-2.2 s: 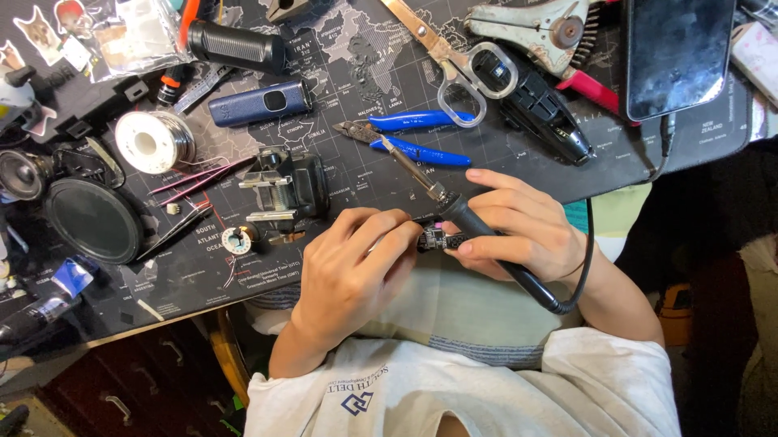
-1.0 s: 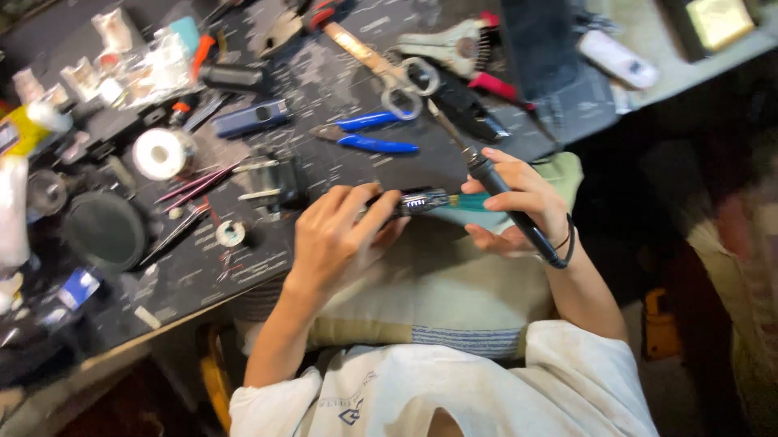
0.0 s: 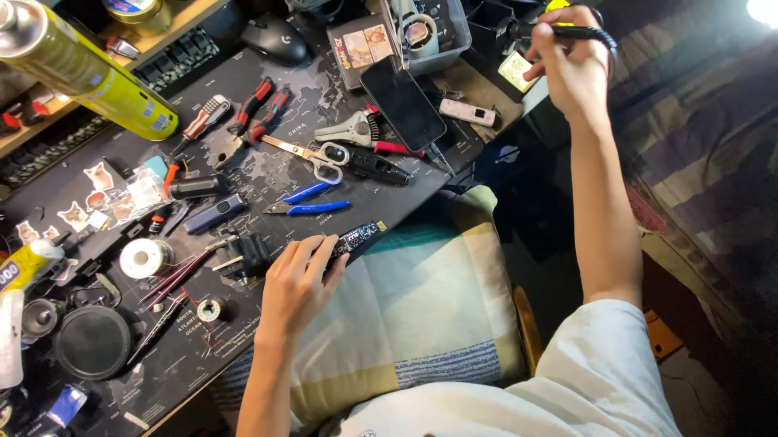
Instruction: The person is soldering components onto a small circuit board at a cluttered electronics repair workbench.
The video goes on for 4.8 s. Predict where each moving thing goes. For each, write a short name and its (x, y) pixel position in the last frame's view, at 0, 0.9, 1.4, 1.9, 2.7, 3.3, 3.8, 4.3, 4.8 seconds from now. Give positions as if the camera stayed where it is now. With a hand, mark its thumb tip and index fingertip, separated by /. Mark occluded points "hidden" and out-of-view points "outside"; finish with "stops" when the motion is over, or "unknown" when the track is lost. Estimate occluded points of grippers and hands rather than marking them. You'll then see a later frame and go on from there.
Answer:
right hand: (543, 24)/(547, 26) (525, 78)/(556, 44) (381, 251)/(379, 204) (359, 252)/(350, 232) (348, 253)/(345, 239) stops

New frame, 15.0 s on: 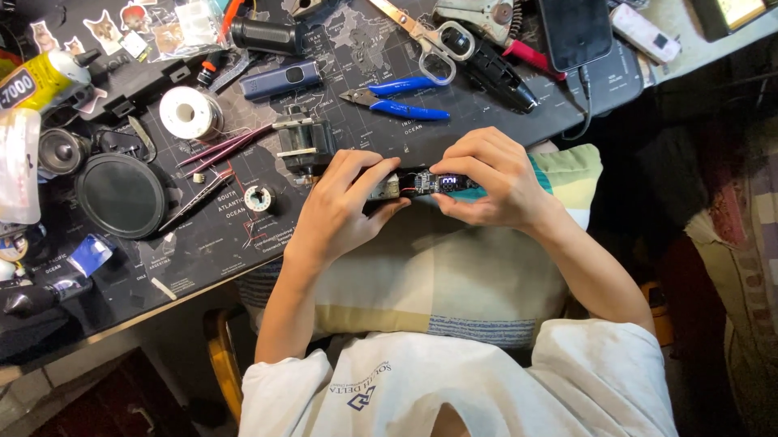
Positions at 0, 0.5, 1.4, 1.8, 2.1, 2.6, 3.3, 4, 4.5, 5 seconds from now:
opened hair trimmer with motor and circuit board: (413, 183) (412, 179) (412, 179) (412, 179) (412, 180) (410, 181) (416, 175) (413, 171) (413, 167) (415, 174)
left hand: (400, 194)/(398, 161) (400, 193)/(396, 157) (397, 194)/(396, 158) (396, 193)/(396, 159) (398, 193)/(396, 160) (402, 194)/(396, 163) (405, 177)/(404, 179) (405, 172)/(407, 161) (405, 170)/(408, 159) (403, 167)/(406, 169)
right hand: (434, 185)/(437, 172) (436, 181)/(440, 163) (418, 179)/(428, 166) (417, 183)/(427, 161) (421, 184)/(427, 163) (424, 184)/(430, 165) (443, 179)/(447, 165) (434, 176)/(441, 164) (433, 173)/(439, 162) (442, 180)/(441, 173)

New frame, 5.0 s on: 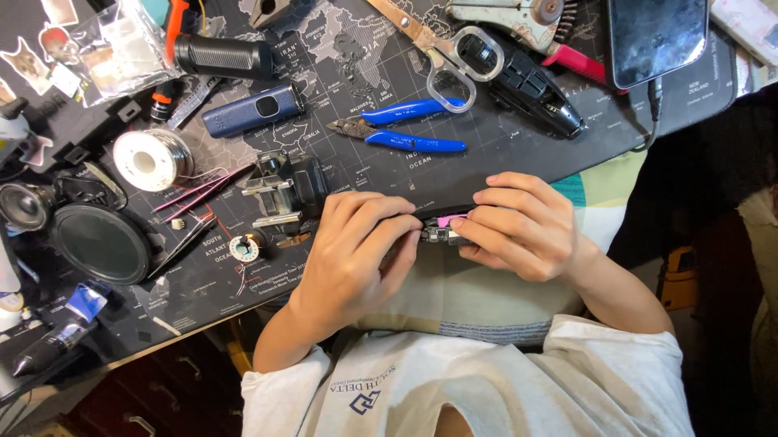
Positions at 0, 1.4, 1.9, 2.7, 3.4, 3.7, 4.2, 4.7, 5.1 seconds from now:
opened hair trimmer with motor and circuit board: (427, 232) (434, 232) (435, 237) (439, 238) (435, 236) (433, 234) (425, 234) (417, 245) (386, 300)
left hand: (412, 225)/(415, 229) (414, 226)/(420, 227) (421, 223)/(420, 233) (423, 226)/(434, 234) (424, 246)/(422, 230) (418, 235)/(421, 223) (409, 237)/(407, 223) (398, 253)/(373, 229) (358, 310)/(342, 228)
right hand: (459, 239)/(458, 226) (460, 228)/(460, 226) (461, 231)/(458, 227) (465, 230)/(460, 226) (458, 235)/(459, 225) (451, 239)/(455, 224) (449, 239)/(453, 221) (458, 253)/(476, 210) (509, 392)/(613, 291)

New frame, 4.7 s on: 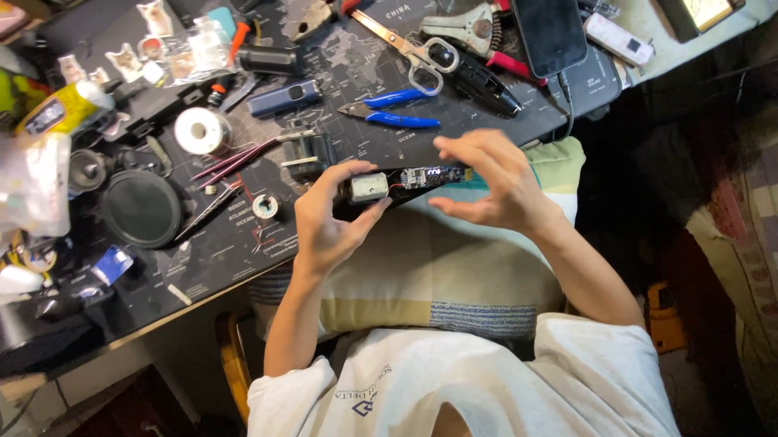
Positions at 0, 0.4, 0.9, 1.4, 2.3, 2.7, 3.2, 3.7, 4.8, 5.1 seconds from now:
opened hair trimmer with motor and circuit board: (400, 182) (376, 217) (382, 246) (380, 288) (358, 298) (354, 281) (349, 241) (329, 234) (387, 197) (410, 178)
left hand: (385, 196)/(365, 163) (353, 215)/(342, 157) (354, 225)/(369, 198) (354, 272)/(365, 234) (360, 321)/(331, 243) (350, 304)/(335, 231) (348, 261)/(330, 195) (333, 253)/(298, 199) (410, 214)/(348, 165) (411, 200)/(354, 152)
right hand: (433, 193)/(441, 143) (478, 269)/(533, 153) (451, 278)/(470, 194) (402, 279)/(389, 232) (396, 231)/(381, 191) (406, 213)/(392, 174) (414, 224)/(398, 183) (399, 294)/(414, 250) (449, 197)/(493, 163) (469, 153)/(502, 119)

